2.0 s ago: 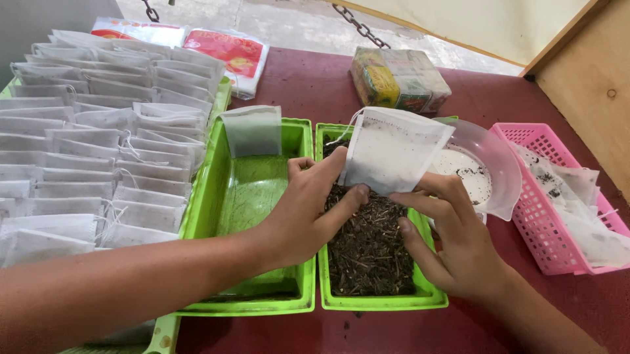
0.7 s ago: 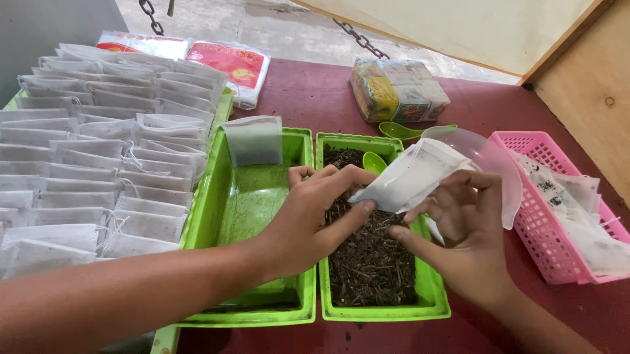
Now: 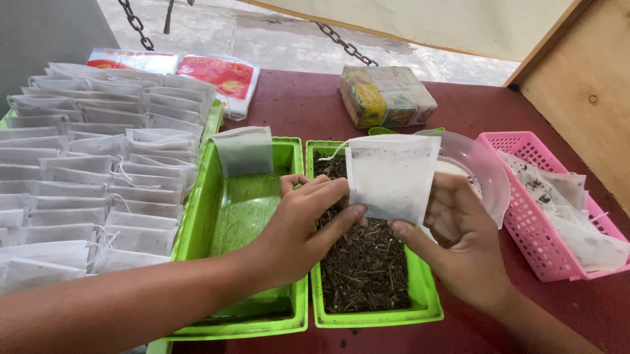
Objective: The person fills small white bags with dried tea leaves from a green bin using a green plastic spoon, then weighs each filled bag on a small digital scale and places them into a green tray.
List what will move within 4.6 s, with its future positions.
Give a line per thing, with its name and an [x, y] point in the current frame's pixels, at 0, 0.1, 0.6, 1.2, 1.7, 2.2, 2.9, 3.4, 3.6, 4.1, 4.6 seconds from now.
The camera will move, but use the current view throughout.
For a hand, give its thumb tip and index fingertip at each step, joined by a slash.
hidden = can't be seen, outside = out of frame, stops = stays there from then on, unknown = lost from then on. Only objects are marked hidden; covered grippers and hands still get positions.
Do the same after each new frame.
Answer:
white drawstring tea bag: [391, 178] [391, 178] [392, 193] [409, 195] [394, 203] [395, 202] [397, 204] [393, 180] [395, 180] [401, 197] [390, 206]
left hand: [360, 210]/[349, 222] [363, 214]/[356, 217] [370, 225]/[358, 221] [368, 221]/[346, 234] [371, 226]/[338, 238] [372, 227]/[344, 238] [372, 234]/[358, 228] [369, 221]/[345, 224] [369, 222]/[347, 230] [376, 230]/[344, 237] [380, 229]/[378, 214]
right hand: [395, 230]/[421, 187] [391, 228]/[394, 212] [393, 226]/[388, 197] [393, 228]/[380, 243] [390, 239]/[388, 239] [383, 243]/[382, 210] [396, 225]/[391, 238] [392, 224]/[391, 191] [393, 226]/[395, 185] [395, 223]/[396, 191] [410, 212]/[407, 227]

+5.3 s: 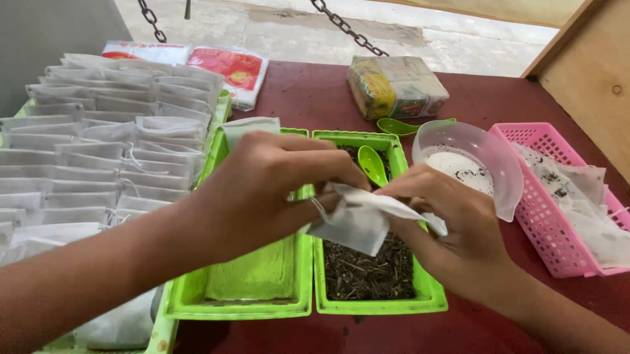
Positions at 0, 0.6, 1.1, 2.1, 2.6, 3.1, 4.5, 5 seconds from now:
white drawstring tea bag: [362, 216] [245, 146] [250, 143] [251, 134] stops
white drawstring tea bag: hidden hidden hidden hidden [569, 181] [584, 184] [399, 165] [400, 196]
left hand: [343, 196]/[359, 192] [225, 150]/[228, 133] [223, 127]/[227, 95] [415, 164]/[406, 145] [574, 177]/[526, 175] [571, 177]/[512, 175] [378, 176]/[365, 160] [372, 206]/[364, 201]
right hand: [379, 211]/[377, 199] [267, 142]/[275, 145] [278, 138]/[278, 125] [629, 164]/[622, 163] [559, 175]/[571, 175] [596, 171]/[600, 164] [415, 189]/[449, 137] [408, 210]/[441, 162]

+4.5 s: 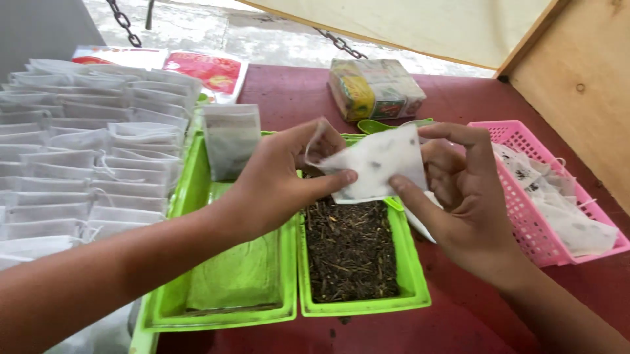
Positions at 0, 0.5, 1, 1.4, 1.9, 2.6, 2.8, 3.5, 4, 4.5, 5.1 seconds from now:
white drawstring tea bag: [379, 165] [381, 197] [364, 198] [361, 212] [365, 201] [351, 214] [370, 203] [373, 196] [374, 213] [347, 193] [350, 199]
left hand: [358, 177]/[346, 162] [355, 208]/[346, 202] [352, 215]/[345, 188] [333, 216]/[332, 209] [334, 196]/[332, 207] [341, 216]/[341, 209] [346, 210]/[352, 187] [355, 222]/[346, 195] [355, 224]/[358, 202] [337, 187]/[327, 224] [332, 192]/[325, 186]
right hand: [396, 188]/[426, 137] [390, 210]/[419, 161] [388, 201]/[392, 199] [394, 200]/[384, 189] [378, 213]/[389, 180] [377, 220]/[372, 181] [373, 216]/[386, 213] [381, 211]/[395, 206] [381, 210]/[388, 206] [395, 210]/[408, 174] [372, 214]/[372, 208]

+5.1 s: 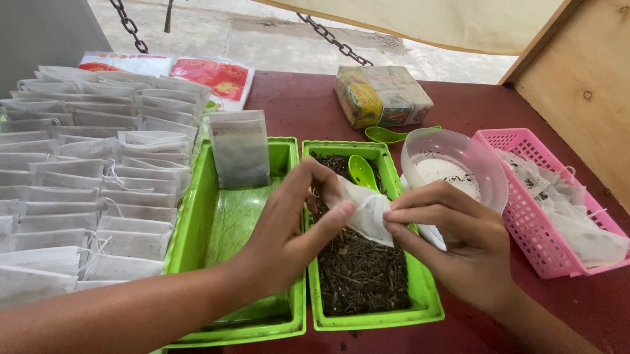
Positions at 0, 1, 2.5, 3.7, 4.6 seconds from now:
white drawstring tea bag: [366, 210] [372, 212] [339, 208] stops
green plastic spoon: [364, 175] hidden [381, 206] [393, 218] [403, 216]
left hand: [349, 204]/[341, 198] [377, 258]/[395, 161] [347, 241]/[344, 184] [343, 233]/[354, 177] [340, 233]/[350, 183]
right hand: [388, 226]/[389, 220] [396, 238]/[394, 211] [414, 203]/[404, 196] [434, 203]/[414, 206] [453, 188]/[434, 194]

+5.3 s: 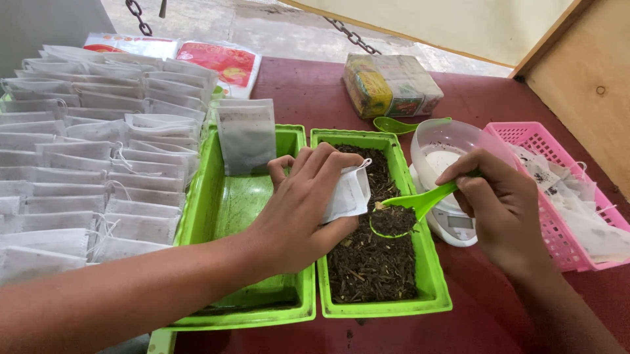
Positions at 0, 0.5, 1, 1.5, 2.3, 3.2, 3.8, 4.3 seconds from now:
white drawstring tea bag: [348, 193] [352, 198] [352, 201] [349, 197] [357, 208] [352, 210] [351, 208] [341, 196]
green plastic spoon: [413, 208] [418, 218] [412, 226] [415, 215] [410, 215] [421, 206] [392, 199] [384, 195]
left hand: [350, 222]/[362, 173] [359, 226]/[365, 175] [368, 232]/[368, 179] [354, 226]/[364, 176] [362, 236]/[377, 185] [365, 242]/[371, 191] [363, 231]/[375, 191] [363, 220]/[373, 170]
right hand: [462, 183]/[444, 188] [462, 187]/[442, 193] [457, 196]/[436, 202] [464, 186]/[444, 192] [452, 189]/[435, 199] [475, 183]/[456, 187] [412, 211]/[412, 191] [431, 232]/[428, 225]

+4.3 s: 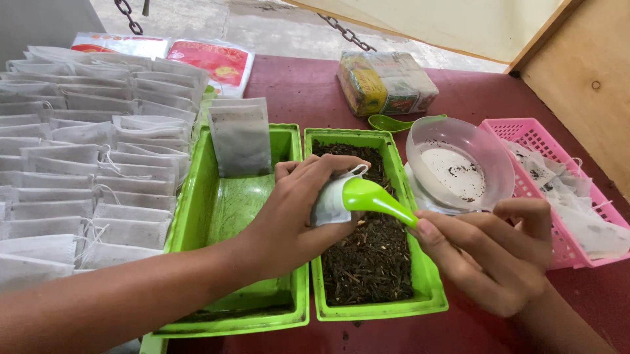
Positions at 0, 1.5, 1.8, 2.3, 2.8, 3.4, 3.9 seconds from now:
white drawstring tea bag: [334, 199] [370, 198] [385, 182] [384, 188] [384, 202] [377, 213] [385, 200]
green plastic spoon: [376, 200] hidden hidden hidden [360, 185] stops
left hand: [357, 223]/[366, 172] [380, 211]/[388, 124] [369, 220]/[363, 204] [368, 220]/[368, 193] [365, 215]/[358, 210] [363, 212]/[341, 211] [372, 242]/[373, 191]
right hand: [425, 234]/[422, 228] [403, 218]/[409, 212] [408, 207]/[418, 207] [408, 209]/[422, 214] [406, 212]/[420, 218] [392, 228]/[403, 202] [412, 209]/[418, 207]

